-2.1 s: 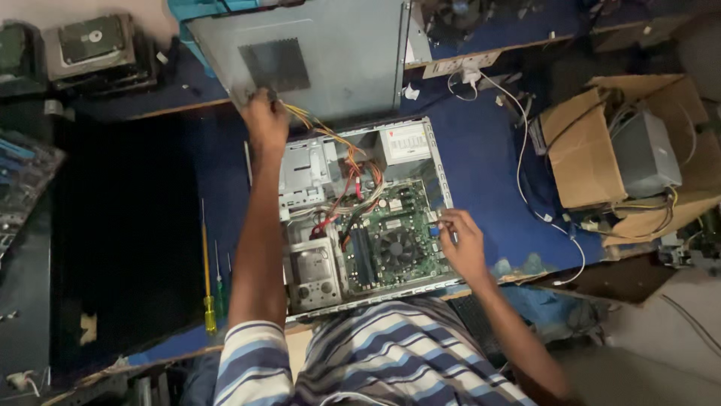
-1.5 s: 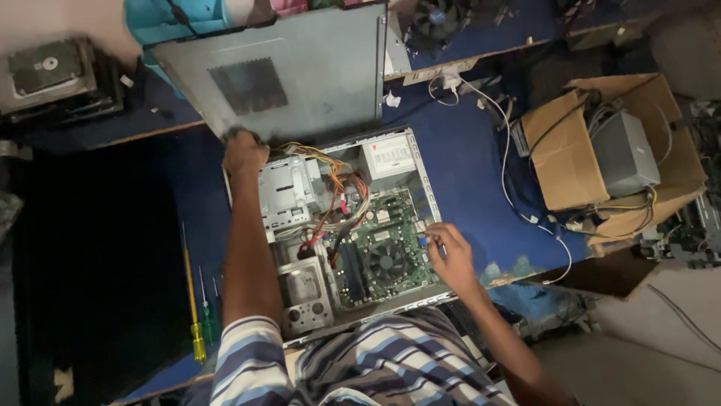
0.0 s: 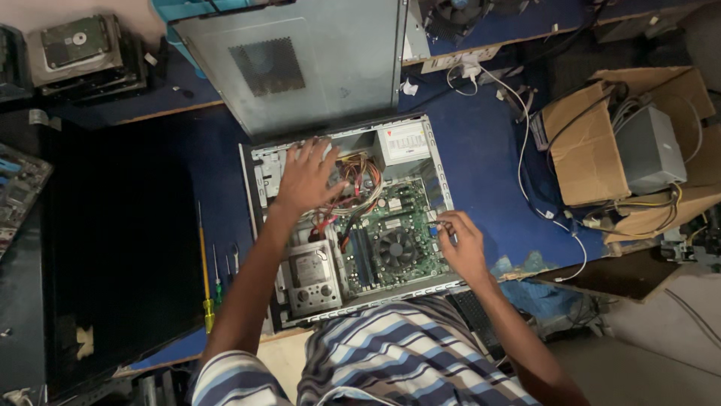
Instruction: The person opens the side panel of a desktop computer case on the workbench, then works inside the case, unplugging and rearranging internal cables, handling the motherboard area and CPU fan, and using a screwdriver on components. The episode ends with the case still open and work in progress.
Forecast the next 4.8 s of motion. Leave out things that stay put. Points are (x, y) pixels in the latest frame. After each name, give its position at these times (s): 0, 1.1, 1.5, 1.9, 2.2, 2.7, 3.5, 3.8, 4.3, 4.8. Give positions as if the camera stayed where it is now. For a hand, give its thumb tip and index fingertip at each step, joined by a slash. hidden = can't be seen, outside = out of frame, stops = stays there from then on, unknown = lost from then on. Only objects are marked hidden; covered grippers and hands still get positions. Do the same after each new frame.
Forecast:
multicoloured power supply cable bundle: (354, 169) (346, 164) (341, 158) (344, 156) (349, 160) (355, 160) (355, 162) (356, 162) (354, 162) (368, 164)
left hand: (346, 179)/(334, 146) (275, 166)/(276, 161) (279, 151)/(276, 152) (283, 153)/(281, 152) (287, 155)/(285, 154) (291, 157)/(289, 155) stops
right hand: (439, 227)/(439, 217) (434, 225)/(433, 217) (345, 247)/(343, 239) (353, 239)/(357, 233) (349, 238)/(358, 234) (347, 238)/(357, 232) (346, 237)/(356, 230) (348, 234)/(355, 220) (357, 246)/(366, 244) (460, 163)/(452, 172)

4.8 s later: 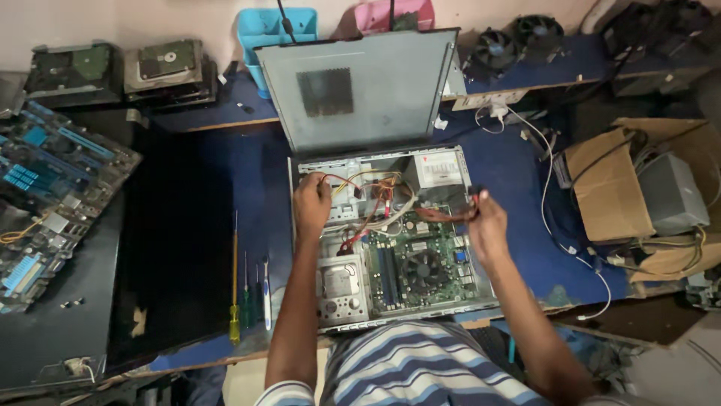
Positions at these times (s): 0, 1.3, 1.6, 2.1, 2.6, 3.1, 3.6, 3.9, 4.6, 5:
grey front-panel cable bundle: (381, 224) (348, 256) (350, 258) (351, 257) (350, 257) (350, 256) (349, 258) (346, 257) (346, 254) (349, 261)
left hand: (326, 178)/(325, 176) (318, 286)/(319, 285) (326, 289)/(321, 285) (328, 289)/(324, 287) (333, 291)/(327, 291) (330, 292)/(326, 291) (331, 288)/(325, 289) (332, 291)/(327, 288) (334, 288)/(329, 290) (335, 330)/(336, 314)
right hand: (484, 195)/(476, 203) (451, 227)/(446, 229) (438, 161)/(446, 168) (381, 115)/(377, 110) (363, 127)/(368, 143) (419, 200)/(393, 180) (404, 196)/(385, 182) (408, 196)/(399, 188) (397, 199)/(400, 199) (415, 199)/(409, 201)

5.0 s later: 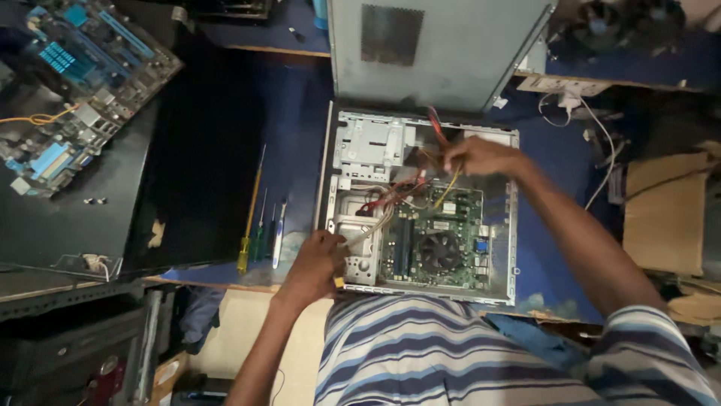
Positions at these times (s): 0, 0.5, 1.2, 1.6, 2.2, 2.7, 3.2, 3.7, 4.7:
multicoloured power supply cable bundle: (439, 156) (441, 151) (438, 152) (439, 147) (433, 144) (420, 158) (434, 143) (408, 124) (414, 144)
grey front-panel cable bundle: (375, 227) (424, 203) stops
left hand: (338, 283)/(342, 270) (411, 197)/(407, 187) (417, 202)/(410, 210) (424, 232)/(415, 234) (428, 261)/(426, 259) (435, 259)/(435, 254) (436, 194)/(443, 191) (375, 91)/(374, 95) (409, 135)/(403, 124)
right hand: (448, 175)/(441, 176) (459, 160)/(447, 161) (452, 135)/(445, 136) (467, 117)/(473, 126) (428, 112)/(432, 106) (422, 170)/(414, 163) (438, 138)/(436, 130) (422, 125)/(418, 108) (414, 111)/(410, 107)

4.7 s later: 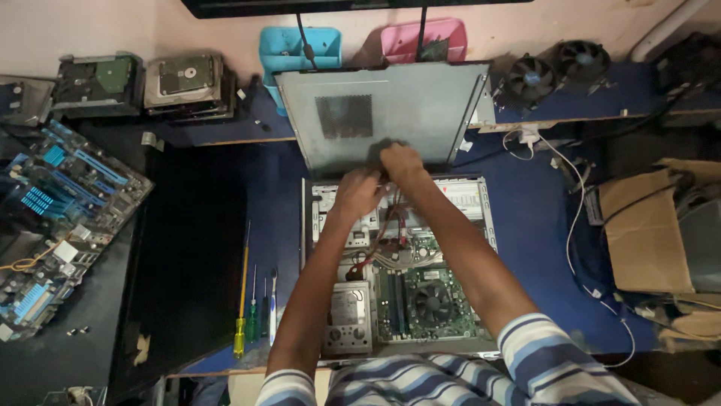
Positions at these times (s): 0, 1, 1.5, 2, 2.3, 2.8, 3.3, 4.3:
multicoloured power supply cable bundle: (394, 194) (405, 181) (404, 176) (405, 172) (407, 143) (391, 180) (410, 184) (383, 172)
left hand: (387, 187)/(380, 178) (368, 194)/(360, 167) (381, 204)/(378, 174) (382, 207)/(378, 176) (383, 209)/(379, 177) (391, 215)/(386, 183) stops
right hand: (389, 163)/(385, 159) (390, 206)/(386, 192) (397, 204)/(398, 200) (407, 205)/(409, 201) (400, 171)/(403, 164) (361, 159)/(370, 156) (392, 148)/(380, 143) (354, 157)/(348, 143)

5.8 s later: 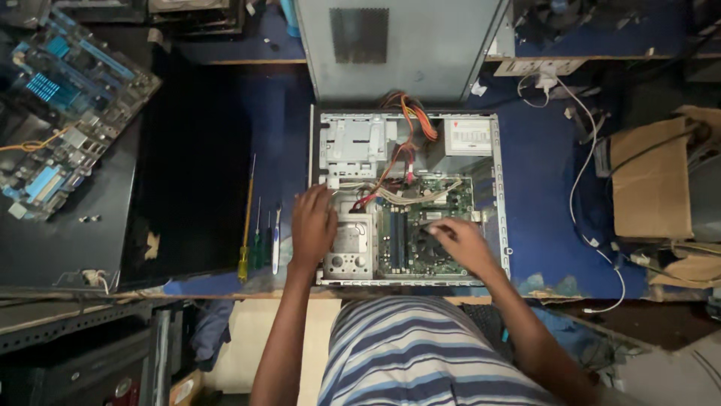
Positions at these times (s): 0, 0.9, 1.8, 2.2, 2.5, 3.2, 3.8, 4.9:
multicoloured power supply cable bundle: (417, 120) (417, 122) (417, 121) (416, 127) (416, 129) (428, 134) (430, 141) (383, 116)
left hand: (333, 208)/(330, 188) (360, 231)/(356, 209) (362, 232)/(356, 218) (367, 216)/(364, 203) (408, 196)/(405, 196) (398, 187)/(402, 175) (424, 144)/(424, 128) (361, 104)/(349, 102)
right hand: (433, 231)/(431, 224) (358, 205)/(366, 203) (380, 195)/(384, 199) (403, 215)/(403, 209) (414, 230)/(422, 232) (489, 193)/(488, 194) (471, 185)/(470, 171) (369, 130)/(383, 121)

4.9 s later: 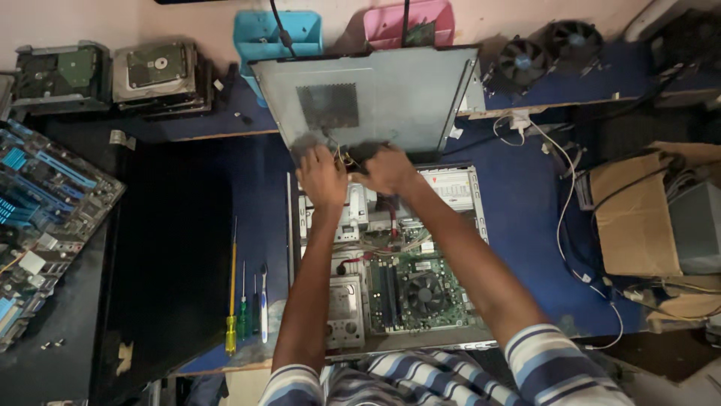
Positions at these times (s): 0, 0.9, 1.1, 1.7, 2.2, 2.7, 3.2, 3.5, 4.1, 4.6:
open desktop computer case: (391, 259) (391, 259) (391, 259) (391, 256) (390, 243) stops
multicoloured power supply cable bundle: (363, 167) (382, 178) (388, 180) (397, 168) stops
red SATA data cable: (350, 262) (350, 262) (350, 262) (350, 262) (350, 262) (350, 262) (365, 247) (349, 251) (338, 271) (337, 274)
left hand: (340, 155)/(328, 155) (336, 184)/(331, 168) (309, 225)/(297, 203) (317, 258)/(279, 227) (312, 253)/(278, 226) (310, 248)/(279, 220) (383, 253)/(369, 238) (359, 247)/(348, 228) (326, 270)/(330, 252) (320, 276)/(329, 264)
right hand: (351, 178)/(364, 166) (349, 177)/(376, 160) (359, 187)/(366, 153) (468, 245)/(492, 223) (471, 237)/(476, 226) (470, 235)/(476, 224) (469, 235)/(477, 220) (469, 236)/(477, 221) (469, 236)/(475, 227) (423, 232)/(417, 212)

